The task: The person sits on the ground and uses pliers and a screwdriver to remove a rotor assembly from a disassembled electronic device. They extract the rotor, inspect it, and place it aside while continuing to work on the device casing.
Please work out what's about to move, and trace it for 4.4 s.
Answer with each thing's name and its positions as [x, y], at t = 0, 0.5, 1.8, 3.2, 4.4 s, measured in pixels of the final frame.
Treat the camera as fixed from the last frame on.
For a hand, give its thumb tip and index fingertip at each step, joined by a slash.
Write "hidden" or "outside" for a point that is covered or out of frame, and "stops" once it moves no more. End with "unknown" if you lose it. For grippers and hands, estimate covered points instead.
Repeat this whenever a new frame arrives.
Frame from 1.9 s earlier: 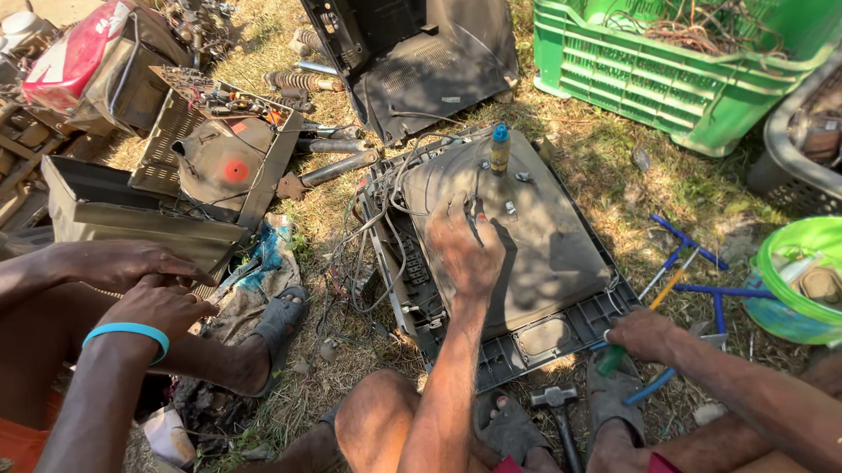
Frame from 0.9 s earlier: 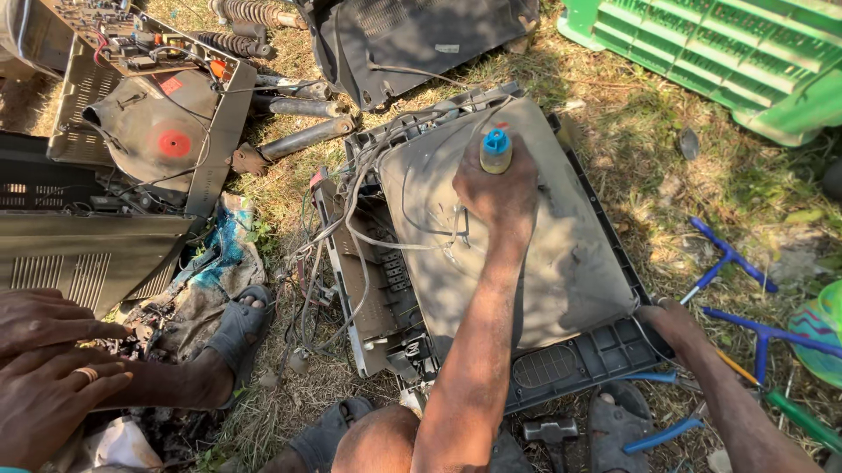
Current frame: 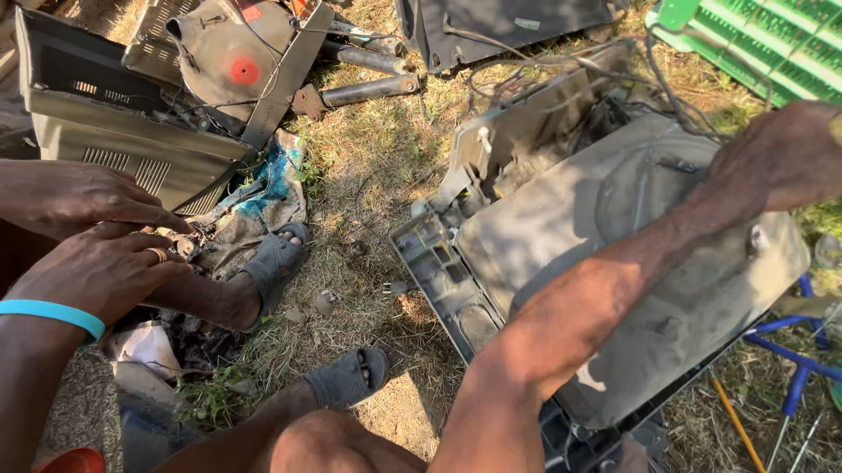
CRT television tube in black plastic frame: [618, 256] [517, 215] [553, 265] [484, 209] [475, 192]
screwdriver with green handle and yellow shaft: [739, 427] [739, 427] [739, 427] [739, 427] [692, 403]
left hand: outside [582, 149]/[581, 133] [638, 161]/[619, 151] [504, 278]/[503, 266] [160, 265]/[198, 241]
right hand: [687, 306]/[669, 305] [514, 383]/[497, 367] [718, 379]/[709, 391] [550, 403]/[541, 374] [683, 402]/[704, 392]

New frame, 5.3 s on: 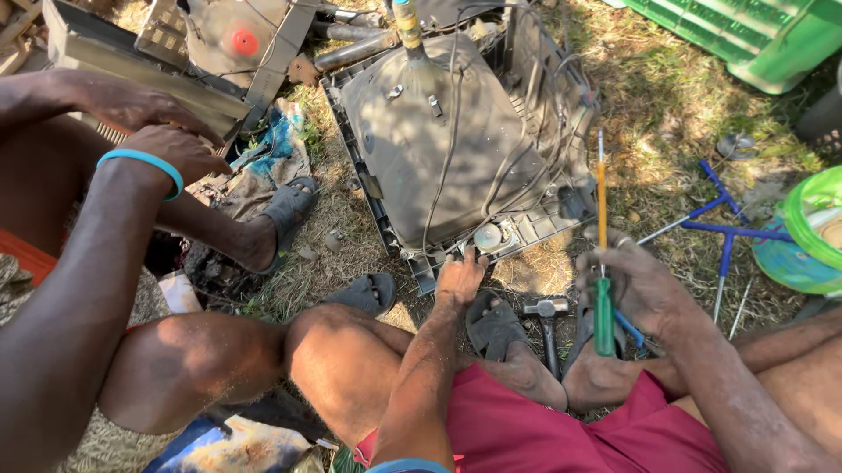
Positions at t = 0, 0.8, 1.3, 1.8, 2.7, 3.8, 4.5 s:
screwdriver with green handle and yellow shaft: [603, 250] [496, 226] [446, 226] [450, 230] [449, 227] [450, 228] [455, 229]
left hand: [414, 249]/[423, 238] [469, 253]/[483, 232] [462, 247]/[468, 234] [291, 199]/[313, 178] [219, 168]/[249, 142] [213, 162]/[224, 141] [195, 171]/[236, 149]
right hand: [598, 262]/[589, 253] [508, 216]/[508, 196] [447, 207]/[442, 189] [450, 210]/[445, 194] [433, 182]/[437, 196] [451, 170]/[458, 198] [464, 172]/[460, 189]

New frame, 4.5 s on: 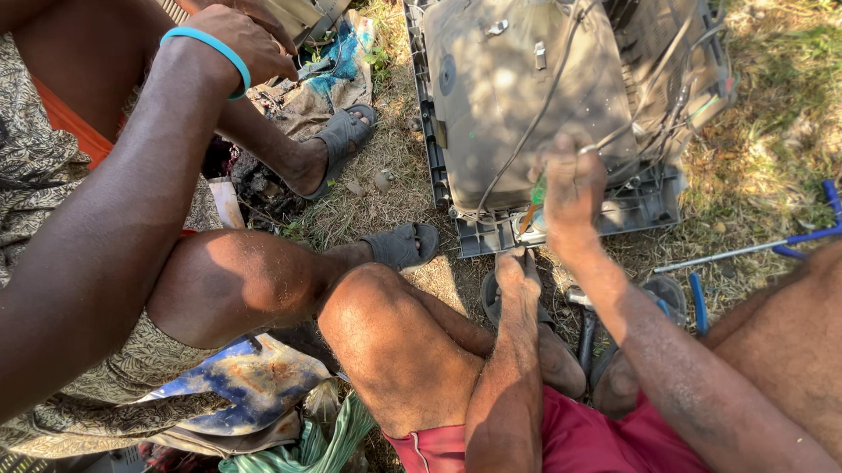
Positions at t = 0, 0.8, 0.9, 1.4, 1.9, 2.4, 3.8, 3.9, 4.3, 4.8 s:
screwdriver with green handle and yellow shaft: [534, 206] [520, 207] [520, 208] [522, 206] [520, 205] [520, 207] [658, 155] [674, 163] [649, 232] [649, 232]
left hand: [259, 80]/[304, 63] [281, 77]/[294, 57] [266, 77]/[296, 59] [272, 79]/[293, 61] [262, 84]/[296, 65] [272, 99]/[321, 84] [258, 91]/[291, 78] [259, 93]/[289, 80] [248, 101]/[279, 95] [433, 122]/[421, 127]
right hand: [553, 141]/[540, 159] [524, 165]/[521, 161] [527, 175]/[524, 163] [538, 162]/[527, 159] [536, 167]/[523, 161] [533, 158]/[515, 169] [827, 62]/[746, 68] [819, 59]/[773, 74] [736, 106]/[780, 93] [657, 75]/[676, 96]

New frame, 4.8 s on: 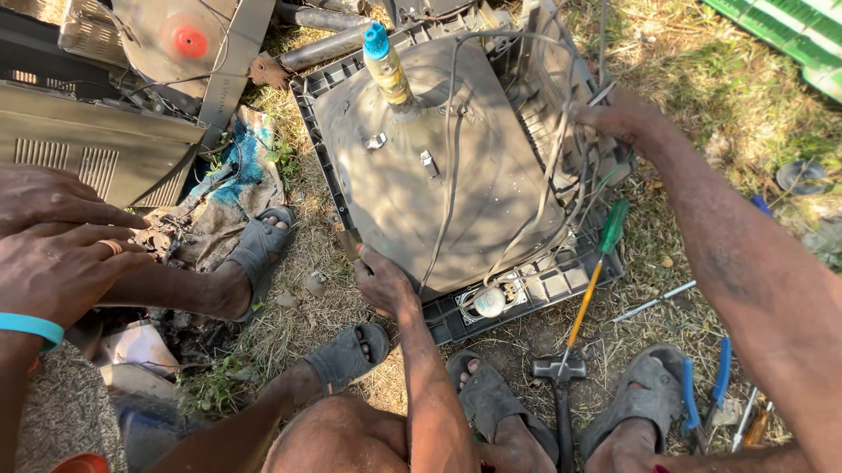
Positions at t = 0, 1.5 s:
CRT television tube in black plastic frame: [450, 171] [635, 180]
left hand: [344, 224]/[337, 225] [503, 181]/[500, 183]
right hand: [566, 113]/[590, 127] [821, 275]/[840, 270]

